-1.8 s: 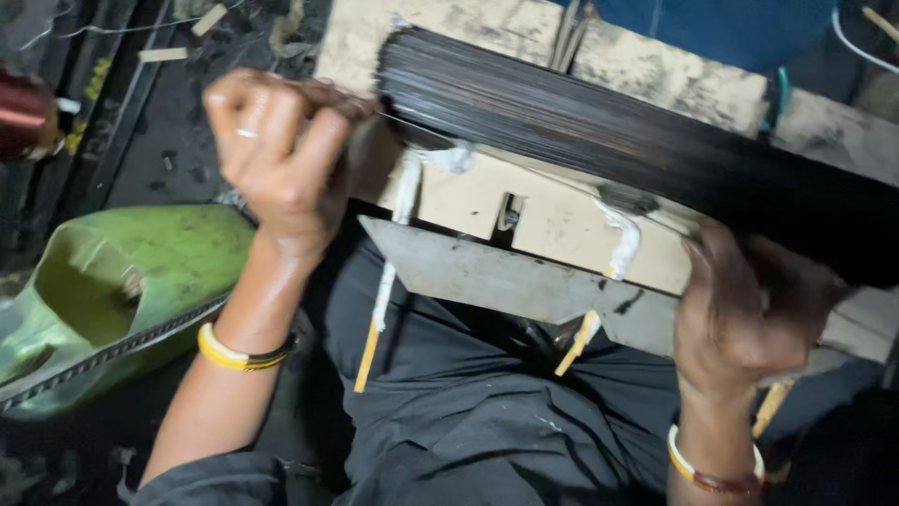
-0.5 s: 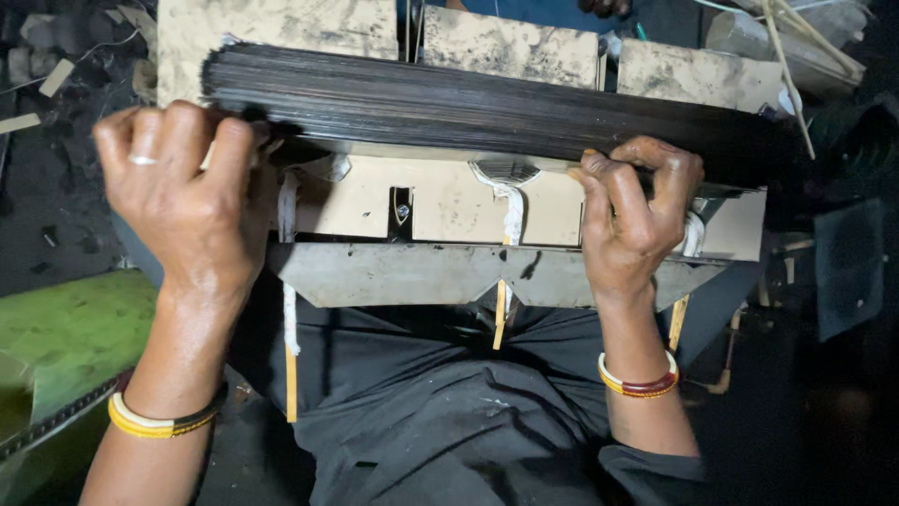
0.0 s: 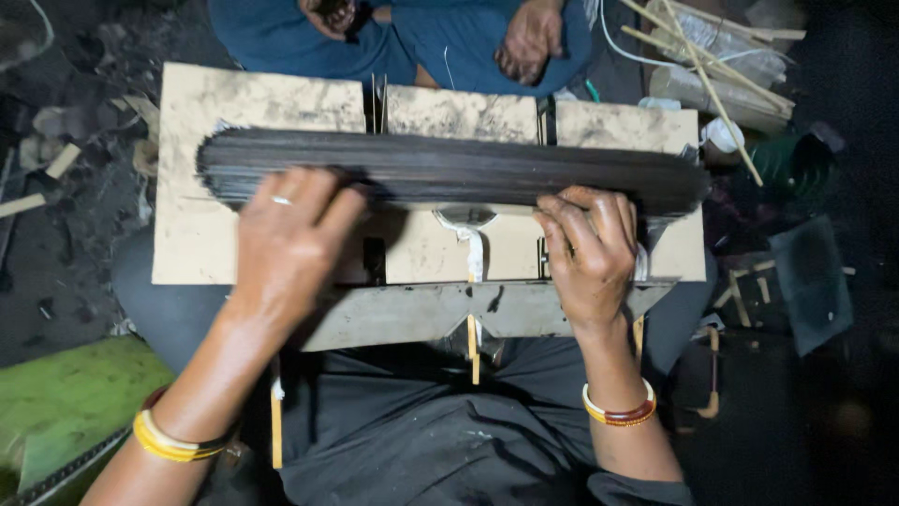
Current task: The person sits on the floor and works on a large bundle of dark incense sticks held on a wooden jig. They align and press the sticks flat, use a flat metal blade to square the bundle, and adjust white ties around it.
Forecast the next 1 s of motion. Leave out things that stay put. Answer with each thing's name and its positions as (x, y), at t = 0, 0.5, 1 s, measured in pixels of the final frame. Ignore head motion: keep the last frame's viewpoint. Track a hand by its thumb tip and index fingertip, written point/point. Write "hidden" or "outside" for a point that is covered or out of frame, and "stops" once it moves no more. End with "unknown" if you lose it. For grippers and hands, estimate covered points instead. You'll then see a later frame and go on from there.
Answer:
left hand: (346, 221)/(355, 194) (425, 219)/(429, 199) (410, 241)/(418, 201)
right hand: (544, 215)/(548, 200) (640, 216)/(650, 209) (649, 227)/(696, 189)

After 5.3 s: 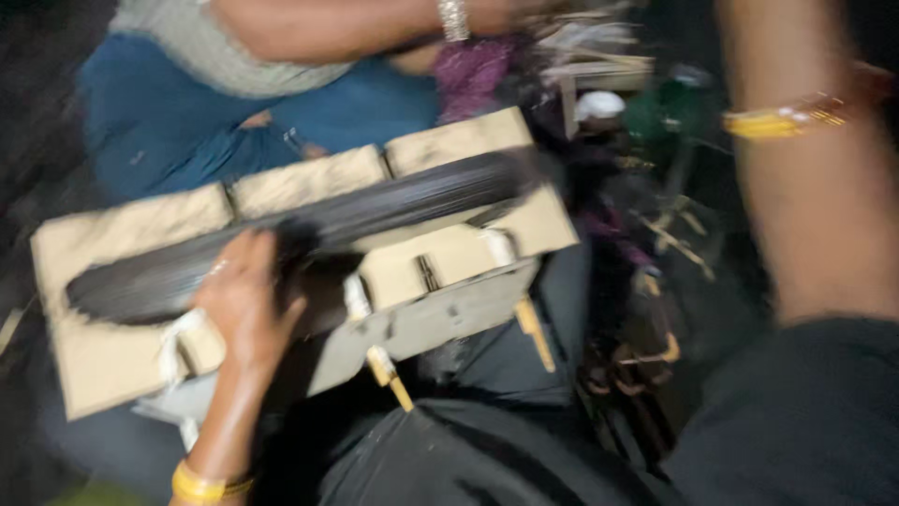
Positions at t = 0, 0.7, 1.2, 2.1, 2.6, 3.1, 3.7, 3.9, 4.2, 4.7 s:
knife with tape-wrapped handle: hidden (448, 251) (434, 227) (455, 139) (392, 175) stops
left hand: (297, 294)/(271, 247) (300, 264)/(278, 254) (303, 265)/(280, 253) (297, 263)/(291, 253) (160, 313)/(147, 304) (192, 314)/(181, 304) (200, 310)/(195, 303) (227, 325)/(222, 297) (359, 382)/(337, 309) (353, 377)/(328, 311)
right hand: outside (443, 263)/(439, 240) (433, 242)/(434, 226) (459, 152)/(459, 132) (451, 217)/(442, 208) (475, 213)/(467, 219) (486, 209)/(474, 214) (458, 230)/(455, 231) (401, 354)/(381, 293) (404, 339)/(382, 286)

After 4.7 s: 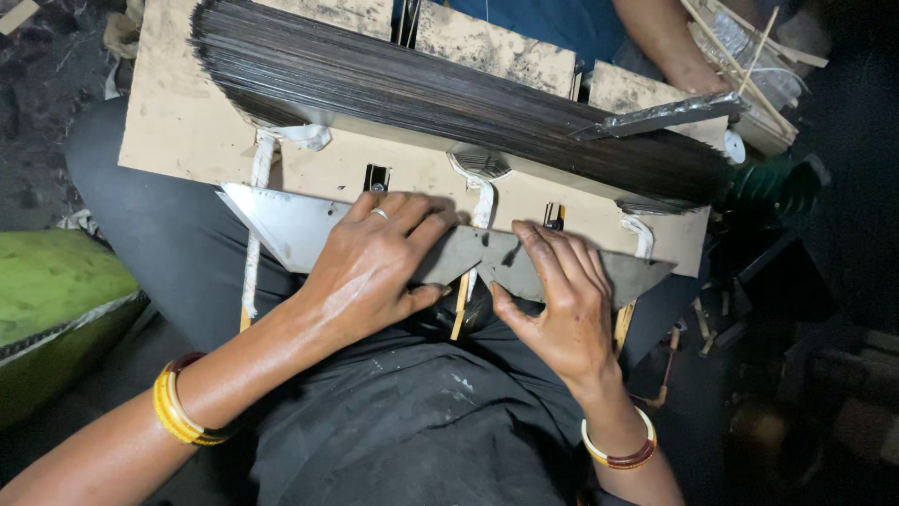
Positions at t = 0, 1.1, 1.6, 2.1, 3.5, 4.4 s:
thin grey notched metal sheet: (471, 250) (548, 186) (523, 193) (520, 192) (527, 200) (503, 159)
left hand: (432, 295)/(452, 216) (461, 195)/(490, 158) (471, 200)/(504, 163) (470, 197)/(491, 164) (501, 205)/(541, 167) (459, 150)/(457, 136)
right hand: (500, 286)/(522, 224) (740, 205)/(738, 203) (743, 226)/(734, 217) (733, 214)/(727, 222) (756, 224)/(751, 216) (733, 222)/(725, 217)

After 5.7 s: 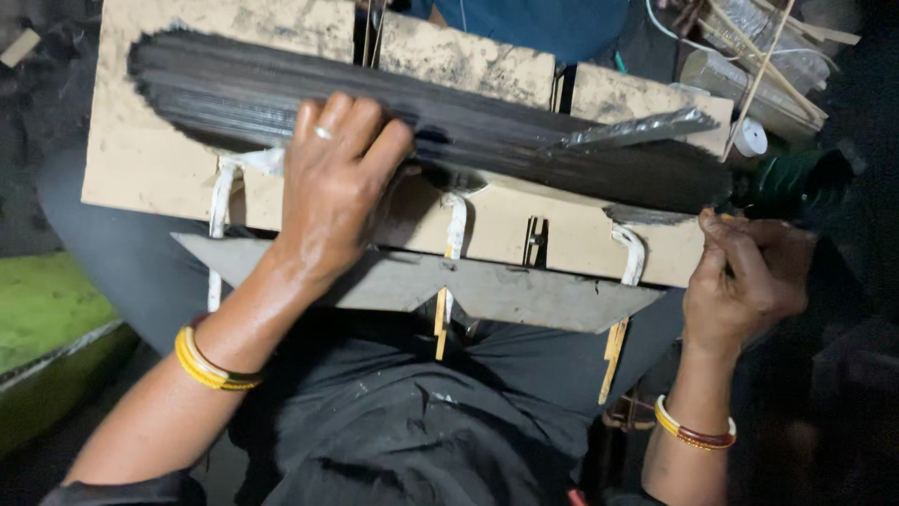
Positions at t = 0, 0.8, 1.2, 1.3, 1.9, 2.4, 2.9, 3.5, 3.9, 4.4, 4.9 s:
knife with tape-wrapped handle: (627, 134) (627, 134) (627, 134) (627, 134) (627, 134) (627, 134) (627, 134) (627, 134) (627, 134) (627, 134) (602, 127)
thin grey notched metal sheet: (445, 274) (445, 274) (445, 274) (445, 274) (445, 274) (453, 284) (398, 244) (386, 165) (404, 162) (408, 164) hidden
left hand: (397, 163)/(391, 151) (295, 159)/(293, 144) (281, 154)/(282, 139) (276, 148)/(277, 132) (316, 187)/(313, 161) (420, 315)/(431, 256) (284, 232)/(287, 207) (138, 111)/(118, 96) (163, 136)/(151, 127) (216, 150)/(191, 127) (410, 172)/(404, 148)
right hand: (708, 227)/(703, 220) (597, 205)/(557, 192) (575, 217)/(536, 201) (568, 218)/(533, 198) (559, 204)/(533, 181) (476, 320)/(506, 267) (498, 290)/(523, 276) (488, 203)/(509, 198) (507, 183)/(524, 191) (506, 183)/(523, 191) (556, 149)/(586, 124)

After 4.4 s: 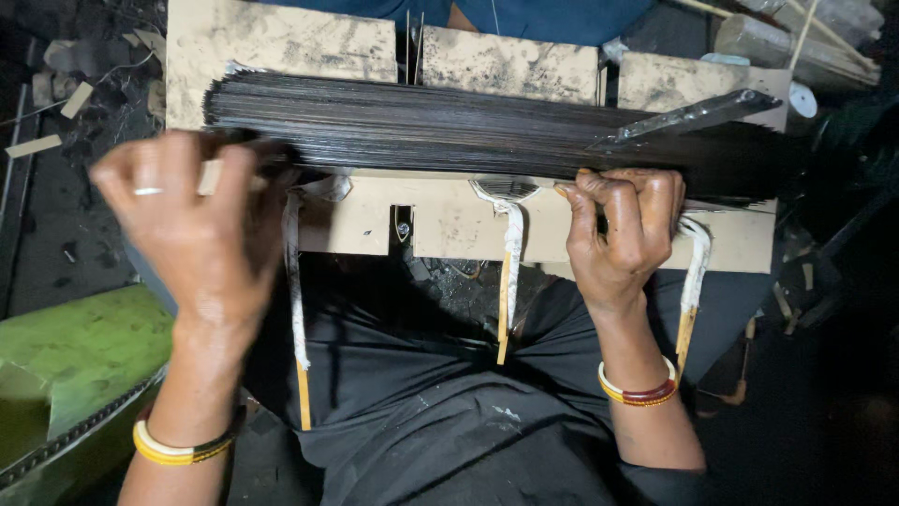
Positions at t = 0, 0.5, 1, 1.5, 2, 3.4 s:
knife with tape-wrapped handle: (677, 121) (678, 119) (732, 236) (682, 228) (735, 257) (701, 118)
left hand: (288, 184)/(267, 165) (474, 184)/(470, 162) (471, 174)/(466, 164) (479, 188)/(463, 173) (475, 185)/(469, 178) (325, 187)/(325, 178)
right hand: (567, 183)/(588, 190) (631, 146)/(663, 117) (706, 231)/(738, 221) (635, 225)/(652, 212) (690, 253)/(697, 241) (705, 203)/(684, 200)

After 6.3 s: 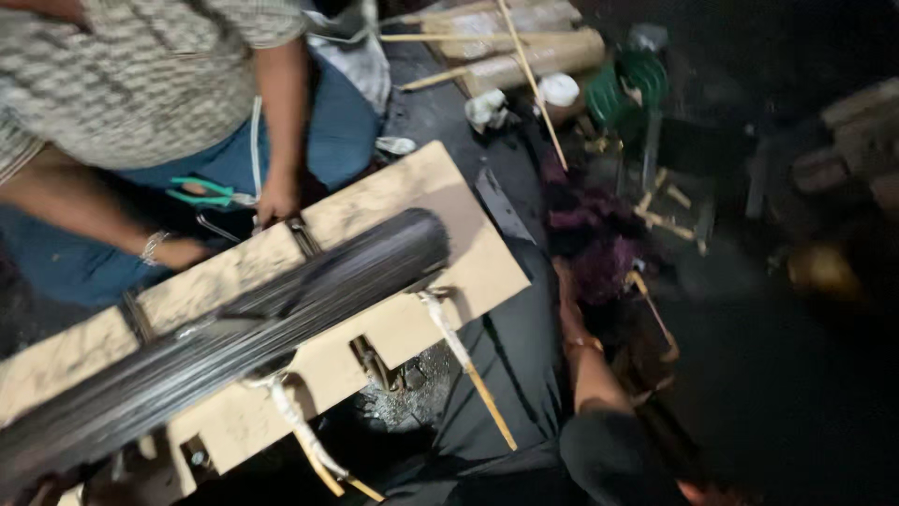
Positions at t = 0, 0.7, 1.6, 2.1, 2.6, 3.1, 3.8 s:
stack of grey notched metal sheets: (506, 211) (562, 150) (308, 438) (294, 443) (300, 436) stops
right hand: (548, 236)/(540, 247) (639, 344)/(683, 304) (439, 407)/(394, 362) (381, 458)/(336, 384) (342, 447)/(316, 397) (344, 444)/(320, 394) (338, 439)/(312, 395)

